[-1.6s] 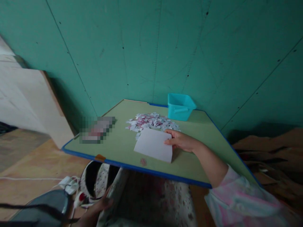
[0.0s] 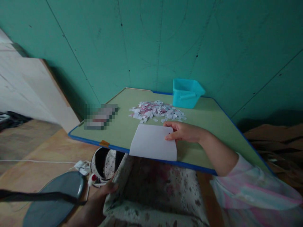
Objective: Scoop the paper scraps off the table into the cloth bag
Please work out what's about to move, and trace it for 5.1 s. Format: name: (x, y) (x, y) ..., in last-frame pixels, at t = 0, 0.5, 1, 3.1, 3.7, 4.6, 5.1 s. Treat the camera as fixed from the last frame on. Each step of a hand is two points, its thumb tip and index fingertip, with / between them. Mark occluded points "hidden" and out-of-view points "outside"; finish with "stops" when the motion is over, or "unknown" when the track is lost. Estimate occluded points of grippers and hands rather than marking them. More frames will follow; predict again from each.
white paper sheet: (153, 142) (163, 110) (179, 112) (163, 129) (159, 136) (157, 141) (157, 132)
left hand: (122, 185)/(130, 172) (118, 188)/(121, 184) (113, 178)/(118, 168) (116, 191)/(119, 172) (121, 196)/(124, 181) (119, 192)/(124, 175) unknown
right hand: (167, 140)/(165, 133) (174, 112)/(175, 108) (186, 106)/(186, 106) (175, 125)/(174, 123) (170, 133)/(169, 130) (170, 138)/(168, 134) (169, 131)/(168, 128)

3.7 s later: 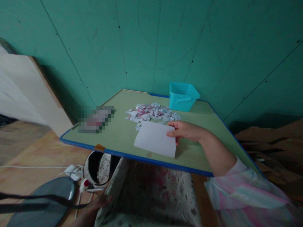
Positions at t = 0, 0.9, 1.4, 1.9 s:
white paper sheet: (156, 139) (154, 144) (154, 135) (151, 143)

